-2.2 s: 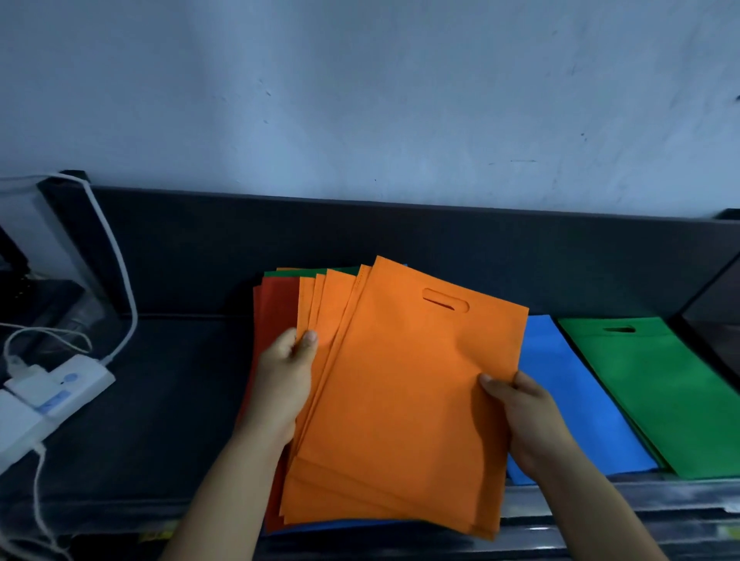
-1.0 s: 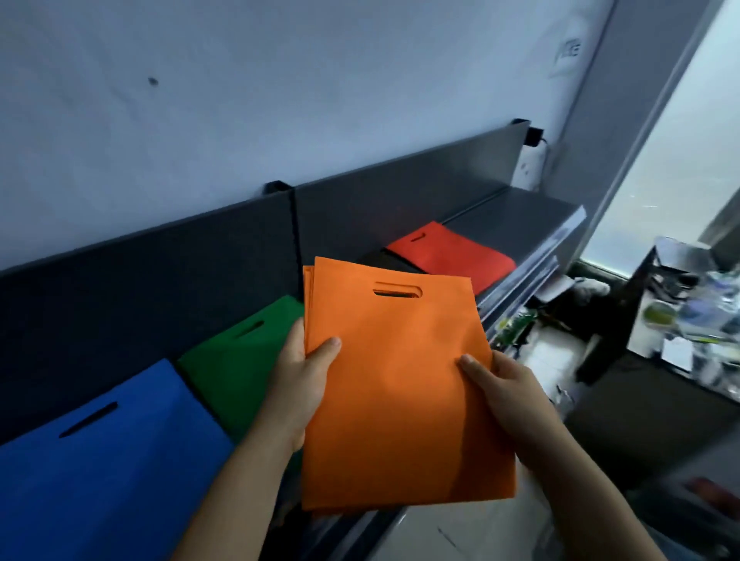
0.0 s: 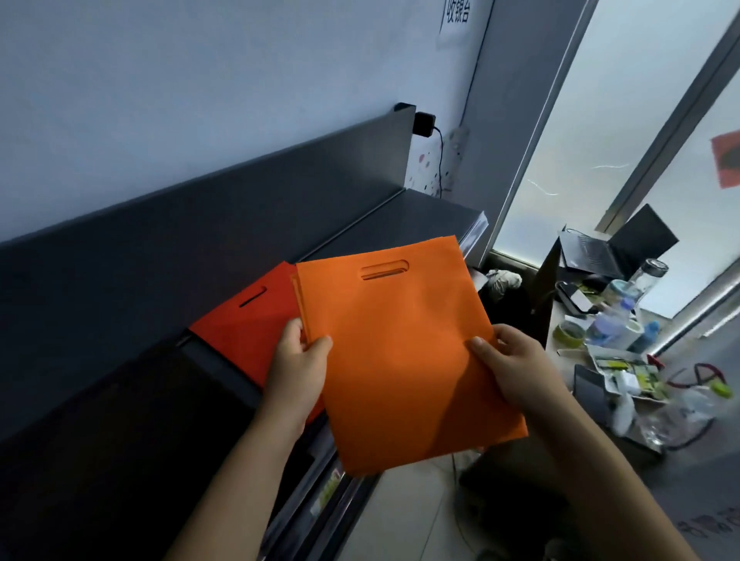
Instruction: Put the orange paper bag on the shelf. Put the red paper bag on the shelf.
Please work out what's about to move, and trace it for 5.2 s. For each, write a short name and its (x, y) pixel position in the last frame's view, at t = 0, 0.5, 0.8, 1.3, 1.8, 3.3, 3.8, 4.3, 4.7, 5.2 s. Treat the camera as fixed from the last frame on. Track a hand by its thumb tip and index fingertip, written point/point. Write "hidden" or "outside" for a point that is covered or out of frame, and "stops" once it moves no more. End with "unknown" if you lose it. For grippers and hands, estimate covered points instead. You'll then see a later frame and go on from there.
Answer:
orange bag bunch: (400, 353) (398, 271) (384, 267) (365, 285) (367, 273) stops
left hand: (328, 335)/(333, 326) (354, 266)/(344, 252) (350, 266)/(346, 256) (324, 282)/(306, 283) (267, 302)/(244, 292) unknown
right hand: (474, 332)/(469, 330) (436, 241)/(434, 243) (407, 233)/(409, 239) (379, 252)/(394, 254) (318, 263)/(314, 261) unknown

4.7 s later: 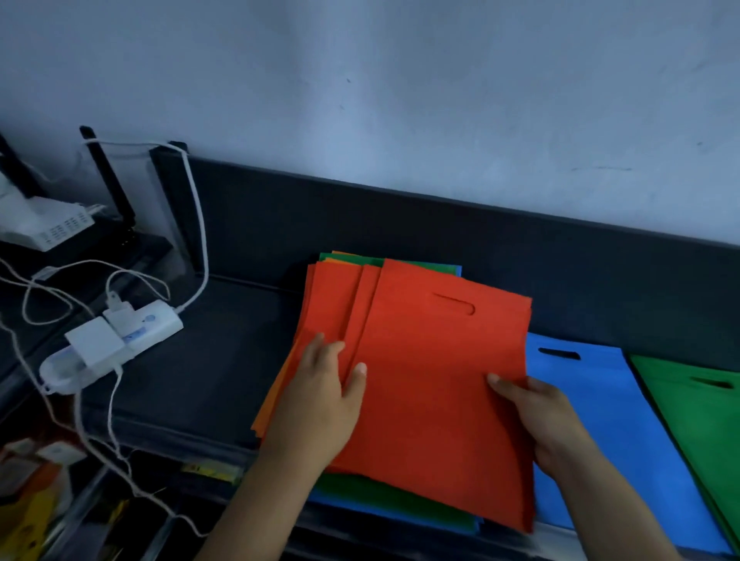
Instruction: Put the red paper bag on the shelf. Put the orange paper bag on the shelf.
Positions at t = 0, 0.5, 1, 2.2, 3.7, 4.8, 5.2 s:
red bag bunch: (428, 387) (434, 384) (423, 382) outside outside outside outside
left hand: (362, 362)/(341, 335) (368, 364)/(349, 334) (348, 352)/(329, 330) (737, 431)/(711, 385) outside outside outside
right hand: (487, 378)/(483, 377) (490, 371)/(484, 369) (486, 369)/(481, 366) outside outside outside outside

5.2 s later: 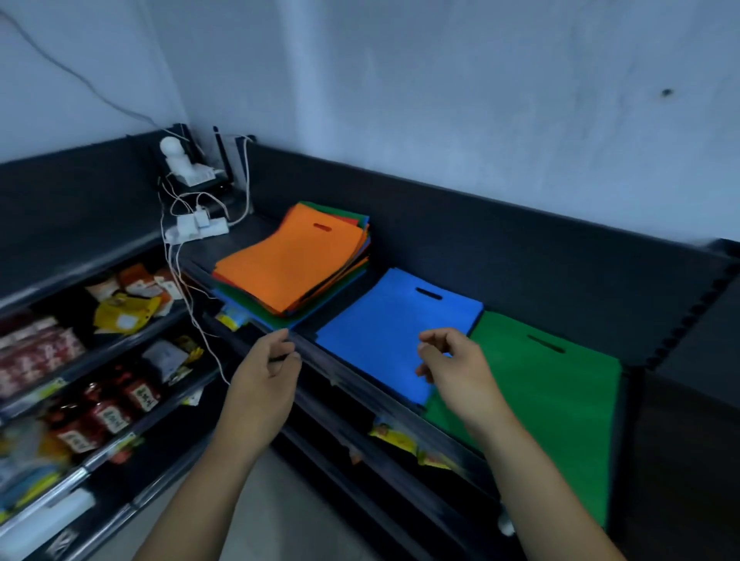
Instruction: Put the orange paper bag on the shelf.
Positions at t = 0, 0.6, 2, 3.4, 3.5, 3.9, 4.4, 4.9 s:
orange bag bunch: (294, 257) (294, 257) (287, 257) (324, 284) (338, 291) (469, 400) outside outside
left hand: (295, 350)/(286, 326) (240, 285)/(243, 274) (259, 234)/(267, 228) (318, 243)/(329, 234) (332, 251)/(342, 239) (455, 331)/(469, 316) outside outside
right hand: (424, 345)/(418, 343) (338, 277)/(336, 276) (330, 263)/(330, 264) (370, 288)/(370, 300) (391, 304)/(388, 314) (567, 478)/(568, 464) outside unknown

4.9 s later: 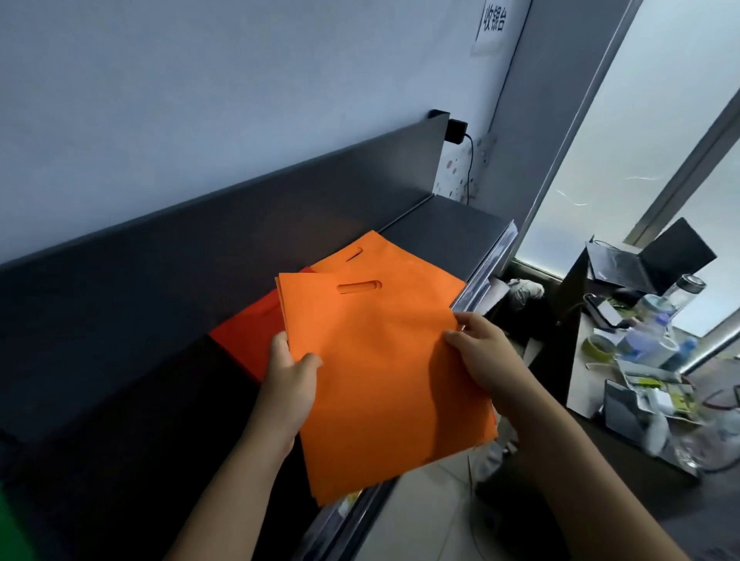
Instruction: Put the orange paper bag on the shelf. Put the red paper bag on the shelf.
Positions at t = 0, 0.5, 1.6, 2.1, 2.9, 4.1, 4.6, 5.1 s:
orange bag bunch: (379, 379) (401, 305) (394, 277) stops
left hand: (313, 352)/(312, 332) (360, 293)/(363, 287) (300, 321)/(284, 315) outside unknown
right hand: (445, 329)/(442, 315) (447, 270)/(439, 259) (335, 273)/(331, 271) outside unknown

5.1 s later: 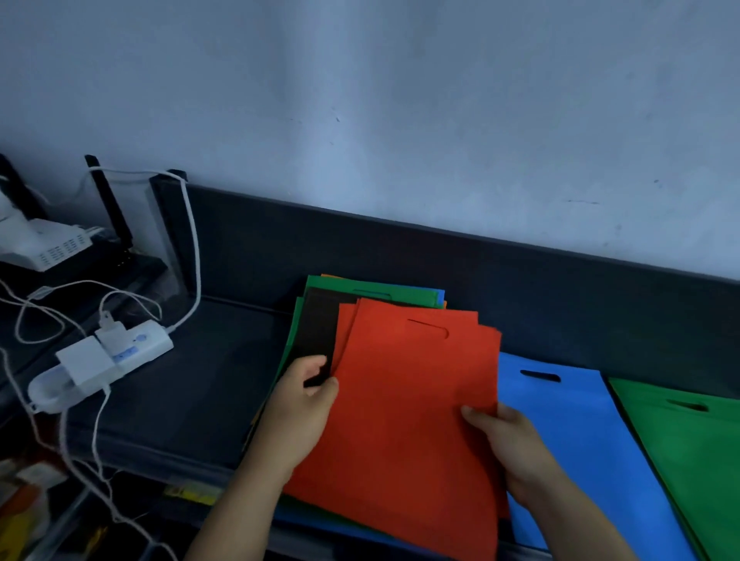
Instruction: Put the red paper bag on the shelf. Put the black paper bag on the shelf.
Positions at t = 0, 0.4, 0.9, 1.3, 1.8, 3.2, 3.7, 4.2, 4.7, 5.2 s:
red bag bunch: (405, 422) (436, 418) (613, 479) outside outside outside outside stops
left hand: (334, 374)/(327, 350) (383, 369)/(386, 359) (554, 413)/(575, 397) outside outside outside outside outside outside outside/(473, 550)
right hand: (463, 411)/(454, 405) (509, 411)/(491, 410) (709, 485)/(682, 477) outside outside outside outside outside outside (568, 462)/(565, 465)

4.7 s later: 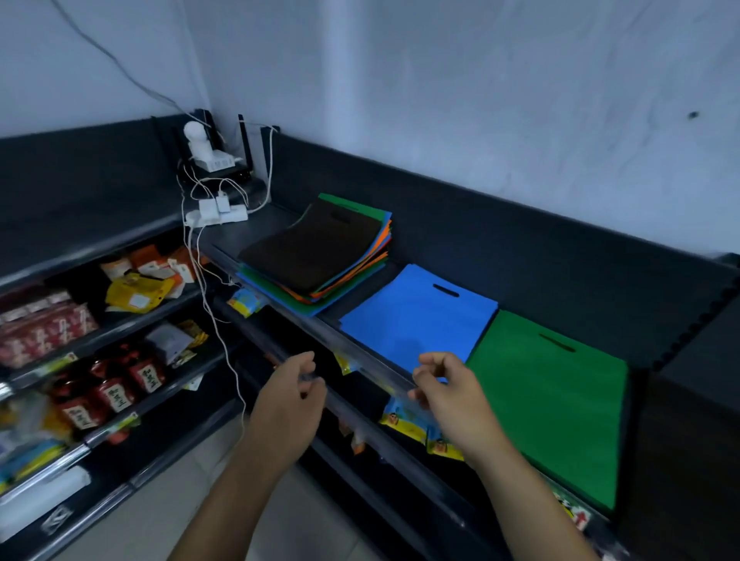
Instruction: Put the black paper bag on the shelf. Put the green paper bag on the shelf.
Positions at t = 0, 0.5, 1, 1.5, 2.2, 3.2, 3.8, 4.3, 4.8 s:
black bag: (312, 246) (312, 246) (315, 249) (342, 268) (350, 258) (497, 382) (721, 532) (735, 519) (738, 505)
left hand: (318, 376)/(311, 349) (291, 291)/(285, 273) (309, 243)/(301, 238) (311, 231)/(314, 223) (324, 210)/(318, 208) (490, 318)/(505, 300) (651, 431)/(679, 412) (668, 428)/(648, 396) (651, 420)/(638, 382)
right hand: (419, 369)/(416, 365) (371, 283)/(368, 282) (368, 253)/(364, 262) (368, 253)/(371, 259) (377, 249)/(380, 244) (580, 424)/(572, 415) outside outside outside

